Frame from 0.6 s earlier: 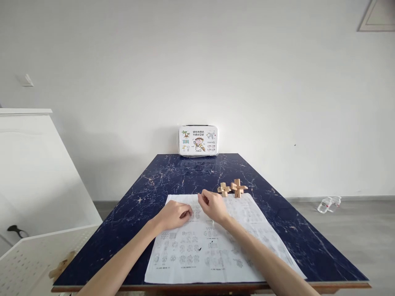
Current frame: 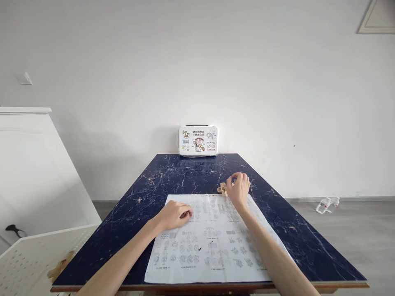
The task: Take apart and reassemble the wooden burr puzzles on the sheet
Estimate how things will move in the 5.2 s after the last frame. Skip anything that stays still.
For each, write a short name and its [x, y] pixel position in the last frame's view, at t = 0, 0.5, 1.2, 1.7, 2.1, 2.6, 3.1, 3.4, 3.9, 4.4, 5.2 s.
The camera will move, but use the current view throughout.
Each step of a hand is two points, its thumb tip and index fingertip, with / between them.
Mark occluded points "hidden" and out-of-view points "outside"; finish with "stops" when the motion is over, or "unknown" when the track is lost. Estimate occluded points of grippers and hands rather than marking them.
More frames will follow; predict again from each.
larger brown wooden burr puzzle: [236, 186] [236, 186] [236, 186] [235, 185] [235, 184] [235, 181] [228, 183] [215, 196] [202, 206] [197, 205] [196, 204]
left hand: [186, 214]/[191, 218] [187, 214]/[192, 218] [187, 213]/[191, 218] [186, 214]/[191, 218] [187, 213]/[191, 218] [186, 213]/[191, 218] [187, 214]/[191, 218] [187, 214]/[192, 218] [193, 219]/[193, 211] [194, 211]/[191, 209] [193, 212]/[191, 210]
right hand: [232, 178]/[232, 179] [238, 180]/[239, 179] [237, 179]/[237, 180] [236, 177]/[235, 179] [237, 175]/[237, 177] [238, 175]/[236, 174] [228, 174]/[225, 172] [213, 184]/[208, 182] [202, 195]/[198, 194] [199, 196]/[195, 195] [199, 195]/[200, 197]

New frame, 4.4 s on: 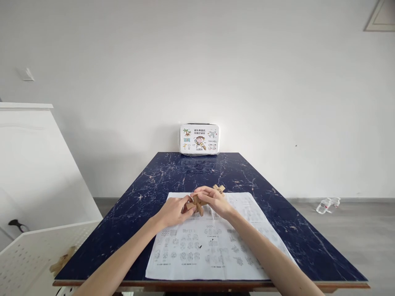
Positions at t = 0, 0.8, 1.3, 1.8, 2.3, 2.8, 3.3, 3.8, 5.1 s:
larger brown wooden burr puzzle: [197, 203] [196, 202] [195, 200] [193, 197] [192, 197] [196, 198] [196, 197] [192, 200] [191, 197]
left hand: [194, 209]/[191, 207] [193, 210]/[191, 208] [191, 203]/[186, 203] [189, 200]/[186, 203] [189, 194]/[190, 191] [192, 194]/[188, 195] [189, 193]/[189, 191] [198, 213]/[194, 190] [196, 209]/[193, 187]
right hand: [200, 194]/[196, 193] [200, 194]/[200, 196] [199, 193]/[200, 195] [200, 191]/[200, 194] [199, 191]/[202, 197] [200, 192]/[205, 200] [200, 190]/[204, 197] stops

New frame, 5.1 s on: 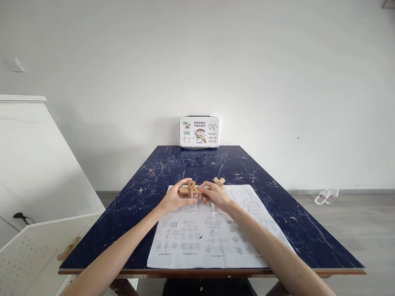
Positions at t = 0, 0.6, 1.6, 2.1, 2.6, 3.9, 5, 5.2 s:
left hand: [196, 202]/[193, 180] [197, 210]/[195, 183] [196, 201]/[192, 180] [197, 206]/[193, 182] [194, 202]/[191, 182] [194, 204]/[192, 182] [181, 193]/[174, 183] [182, 193]/[174, 182]

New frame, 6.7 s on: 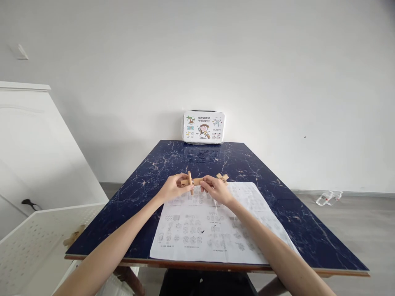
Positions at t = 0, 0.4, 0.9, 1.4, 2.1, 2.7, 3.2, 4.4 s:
brown notched wooden piece: hidden hidden hidden hidden [181, 170] [168, 176] [172, 178] hidden
brown double-notched wooden piece: hidden hidden hidden hidden [197, 177] [195, 185] [192, 186] [188, 185]
left hand: [194, 187]/[193, 182] [192, 186]/[191, 182] [192, 180]/[195, 181] [184, 175]/[195, 180] [181, 170]/[185, 175] [174, 175]/[172, 180] [174, 182]/[175, 171] [191, 187]/[191, 179]
right hand: [200, 182]/[202, 188] [202, 180]/[203, 186] [199, 184]/[201, 191] [200, 183]/[202, 190] [205, 177]/[209, 183] [199, 185]/[206, 192] [197, 190]/[198, 190] [197, 192]/[193, 190]

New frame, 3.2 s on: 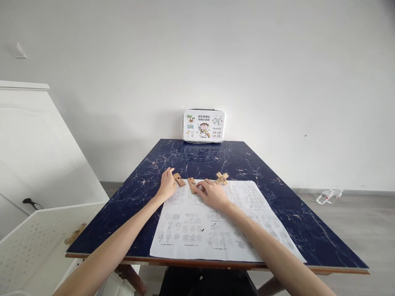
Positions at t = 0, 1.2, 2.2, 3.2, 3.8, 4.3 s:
smaller pale wooden burr puzzle: [222, 178] [222, 178] [222, 175] [193, 186] [194, 181] [191, 179]
left hand: [174, 181]/[175, 170] [191, 185]/[191, 178] [188, 184]/[189, 181] [197, 194]/[196, 176] [198, 189]/[195, 176] [196, 187]/[193, 172]
right hand: [197, 189]/[198, 189] [197, 191]/[193, 189] [208, 177]/[218, 167] [199, 180]/[199, 187] [205, 175]/[203, 175] [195, 183]/[199, 190]

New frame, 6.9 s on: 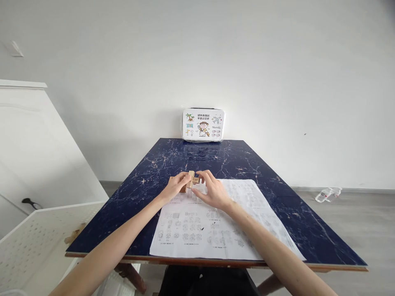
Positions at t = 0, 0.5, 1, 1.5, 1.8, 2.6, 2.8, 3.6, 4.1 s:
smaller pale wooden burr puzzle: [192, 179] [194, 180] [183, 169] [192, 177] [193, 181] [190, 185] stops
pale wooden bar piece: hidden hidden hidden hidden hidden [201, 179] [201, 181] [204, 188] [200, 186]
right hand: [194, 189]/[196, 175] [194, 190]/[195, 174] [195, 191]/[199, 179] [199, 182]/[198, 175] [201, 178]/[200, 182] [208, 174]/[208, 179] [206, 176]/[206, 181] [207, 174]/[212, 185] [202, 181]/[199, 182]

